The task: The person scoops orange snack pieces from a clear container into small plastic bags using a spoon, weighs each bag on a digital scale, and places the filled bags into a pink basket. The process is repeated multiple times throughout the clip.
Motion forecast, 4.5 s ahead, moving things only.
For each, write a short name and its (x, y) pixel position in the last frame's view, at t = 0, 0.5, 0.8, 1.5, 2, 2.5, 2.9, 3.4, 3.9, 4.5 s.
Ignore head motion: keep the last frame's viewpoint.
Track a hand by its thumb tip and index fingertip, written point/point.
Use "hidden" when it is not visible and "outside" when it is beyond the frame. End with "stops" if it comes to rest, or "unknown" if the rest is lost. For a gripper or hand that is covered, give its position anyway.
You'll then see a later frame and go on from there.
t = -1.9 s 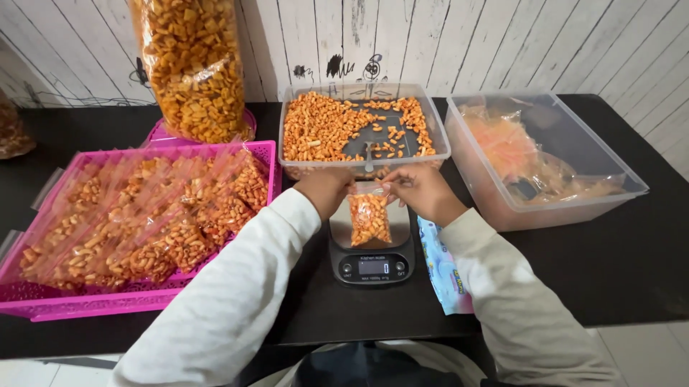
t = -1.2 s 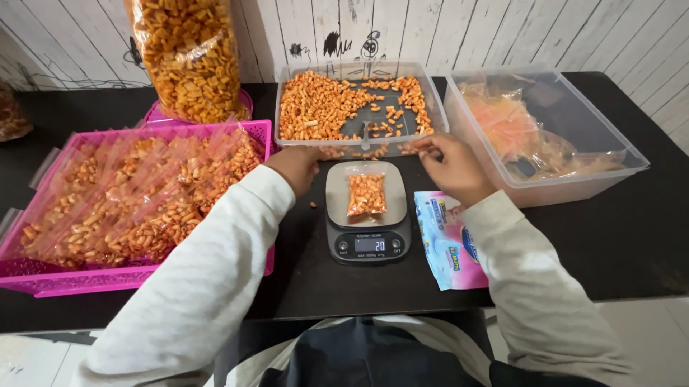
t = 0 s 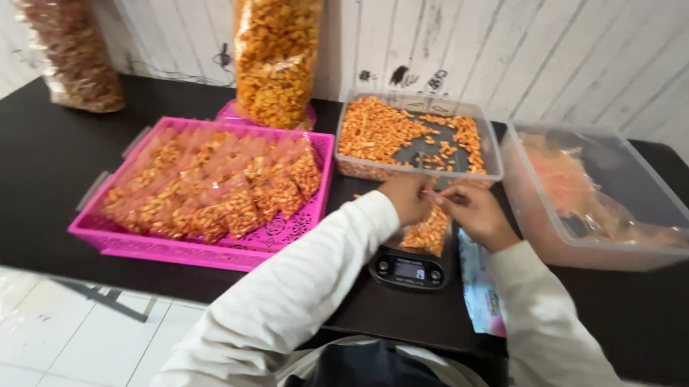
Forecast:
small filled snack bag: (426, 227) (409, 202) (307, 185) (267, 208) (269, 214) hidden hidden hidden hidden hidden
large plastic pack of empty orange-tinted bags: (571, 193) (571, 193) (571, 193) (571, 193) (571, 193) (571, 193) (571, 193) (571, 193) (571, 193) (560, 179)
left hand: (433, 200)/(429, 195) (403, 191)/(401, 184) (296, 171)/(288, 171) (248, 199)/(252, 192) (261, 210)/(276, 204) (361, 203)/(360, 187) (415, 183)/(414, 169) (402, 179)/(403, 172) stops
right hand: (437, 200)/(438, 193) (465, 185)/(463, 181) (473, 195)/(471, 195) (472, 198)/(467, 198) (469, 201)/(465, 198) (506, 179)/(508, 167) (624, 167)/(618, 145) (565, 184)/(558, 176) (548, 197)/(552, 186) (551, 179)/(551, 161)

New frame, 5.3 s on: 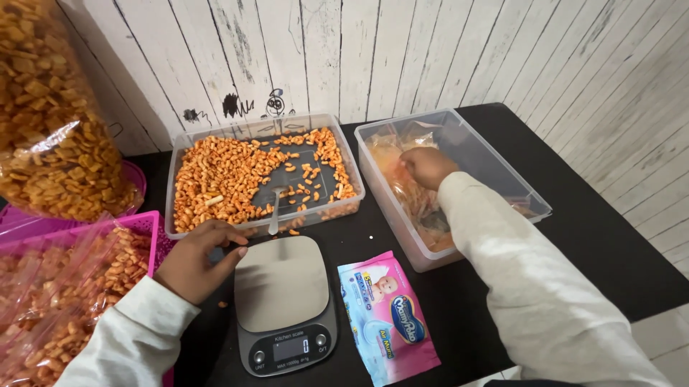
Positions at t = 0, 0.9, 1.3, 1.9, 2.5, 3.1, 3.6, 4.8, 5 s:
small clear zip bag: hidden hidden hidden hidden hidden hidden (407, 148) (398, 142) (355, 149)
left hand: (245, 250)/(244, 241) (246, 252)/(246, 243) (246, 251)/(244, 243) (246, 249)/(245, 242) (248, 250)/(242, 240) (249, 251)/(244, 242) (281, 247)/(280, 238) (397, 126)/(398, 120) (364, 132)/(362, 119)
right hand: (406, 164)/(399, 165) (419, 163)/(411, 158) (438, 165)/(435, 145) (407, 169)/(413, 148) (435, 147)/(436, 145) (412, 180)/(408, 182) (426, 149)/(420, 140) (415, 132)/(420, 110) (376, 128)/(380, 108)

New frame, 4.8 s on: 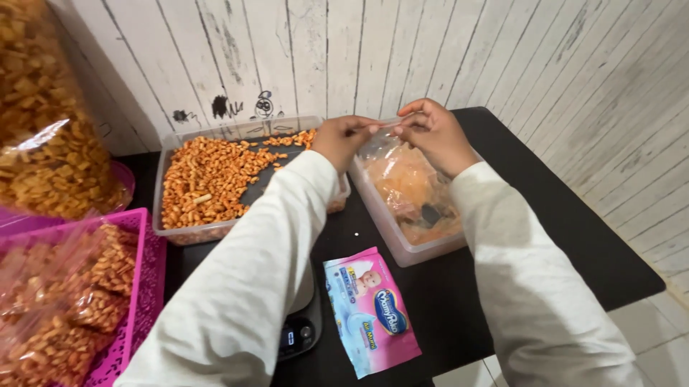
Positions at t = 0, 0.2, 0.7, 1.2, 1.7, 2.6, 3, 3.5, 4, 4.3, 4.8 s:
small clear zip bag: (381, 142) (339, 149) (243, 186) (236, 204) (232, 202) (230, 184) (228, 180) (233, 187) (242, 187) (251, 200) (251, 201)
left hand: (380, 128)/(381, 122) (348, 133)/(346, 120) (234, 181)/(223, 181) (241, 203)/(245, 194) (239, 200)/(224, 198) (215, 180)/(210, 155) (213, 182)/(202, 154) (145, 143)/(119, 104) (168, 106)/(203, 92) (252, 212)/(255, 173) (251, 210)/(253, 172)
right hand: (396, 133)/(401, 111) (359, 128)/(362, 110) (258, 173)/(251, 163) (253, 185)/(251, 176) (247, 195)/(233, 193) (253, 183)/(244, 172) (241, 196)/(243, 162) (262, 186)/(251, 175) (271, 184)/(248, 180) (249, 193)/(249, 188) (254, 192)/(250, 187)

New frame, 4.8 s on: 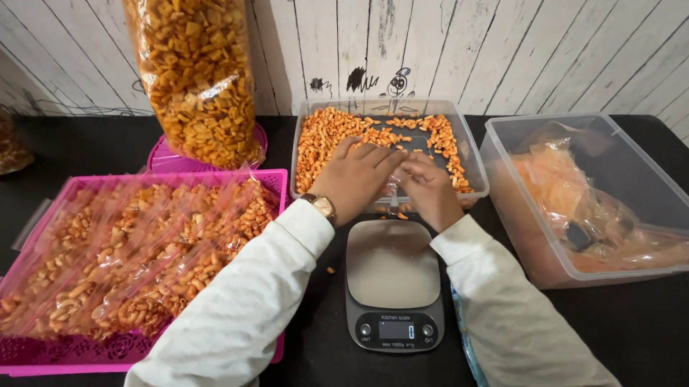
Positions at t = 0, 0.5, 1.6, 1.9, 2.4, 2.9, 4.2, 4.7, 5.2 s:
small clear zip bag: (390, 183) (348, 168) (350, 171) (349, 164) (341, 164) (351, 172) (328, 142) (329, 146) (335, 158)
metal spoon: (394, 198) (392, 190) (393, 179) (384, 176) (407, 155) (378, 165) (438, 156) (408, 150) (400, 171)
left hand: (387, 192)/(401, 154) (348, 181)/(347, 142) (352, 184)/(351, 145) (356, 175)/(343, 136) (351, 178)/(334, 141) (356, 184)/(354, 145) (341, 144)/(321, 105) (345, 149)/(325, 107) (348, 164)/(334, 137)
right hand: (394, 174)/(390, 169) (388, 206)/(381, 195) (399, 181)/(387, 175) (407, 173)/(395, 168) (431, 156)/(420, 150) (396, 175)/(380, 165) (454, 146)/(450, 146) (450, 144)/(432, 148) (427, 159)/(412, 166)

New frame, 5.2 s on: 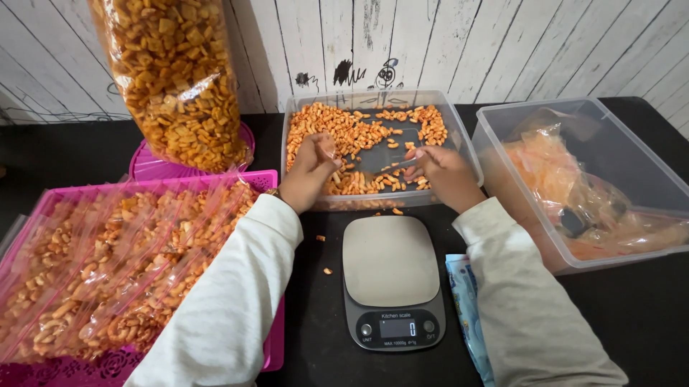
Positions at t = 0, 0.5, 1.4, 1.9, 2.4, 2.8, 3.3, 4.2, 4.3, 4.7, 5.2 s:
small clear zip bag: (326, 155) (319, 147) (333, 159) (333, 160) (329, 154) (320, 148) (311, 142) (320, 149) (323, 151) (326, 158) (326, 159)
metal spoon: (394, 166) (387, 169) (383, 137) (367, 150) (367, 151) (407, 140) (373, 173) (386, 146) (389, 138) (372, 149) (363, 153)
left hand: (339, 161)/(323, 134) (334, 148)/(313, 131) (347, 167)/(330, 145) (342, 171)/(326, 147) (351, 160)/(328, 141) (341, 156)/(315, 130) (327, 142)/(307, 125) (344, 155)/(323, 135) (345, 159)/(326, 138) (347, 165)/(330, 146) (347, 164)/(329, 149)
right hand: (420, 152)/(405, 159) (420, 153)/(408, 153) (416, 141)/(416, 143) (380, 171)/(380, 170) (389, 168)/(389, 165) (424, 149)/(419, 138) (399, 171)/(387, 166) (421, 147)/(412, 141) (428, 141)/(418, 135) (396, 155)/(393, 150) (377, 170)/(378, 167)

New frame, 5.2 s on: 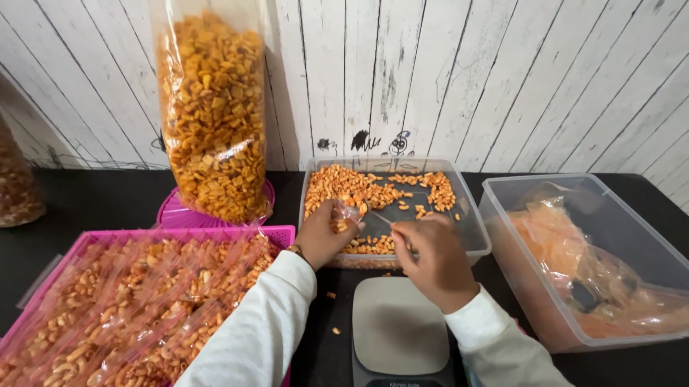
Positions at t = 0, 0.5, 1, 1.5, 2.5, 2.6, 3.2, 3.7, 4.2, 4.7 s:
small clear zip bag: (343, 218) (342, 212) (327, 201) (353, 234) (342, 217) (341, 217) (342, 218) (346, 219) (353, 223) (349, 236)
metal spoon: (380, 217) (385, 203) (440, 219) (399, 238) (402, 222) (402, 219) (396, 211) (379, 222) (387, 224) (392, 225)
left hand: (363, 225)/(346, 209) (362, 222)/(337, 197) (341, 206)/(324, 181) (367, 250)/(359, 219) (368, 231)/(340, 204) (367, 233)/(340, 198) (366, 233)/(349, 211) (369, 238)/(347, 204) (363, 236)/(360, 199) (356, 240)/(355, 229)
right hand: (392, 234)/(393, 231) (413, 220)/(413, 211) (463, 205)/(463, 195) (413, 231)/(410, 228) (434, 213)/(434, 212) (437, 211)/(439, 210) (435, 212)/(438, 211) (392, 239)/(394, 231) (418, 226)/(409, 229) (412, 221)/(407, 221)

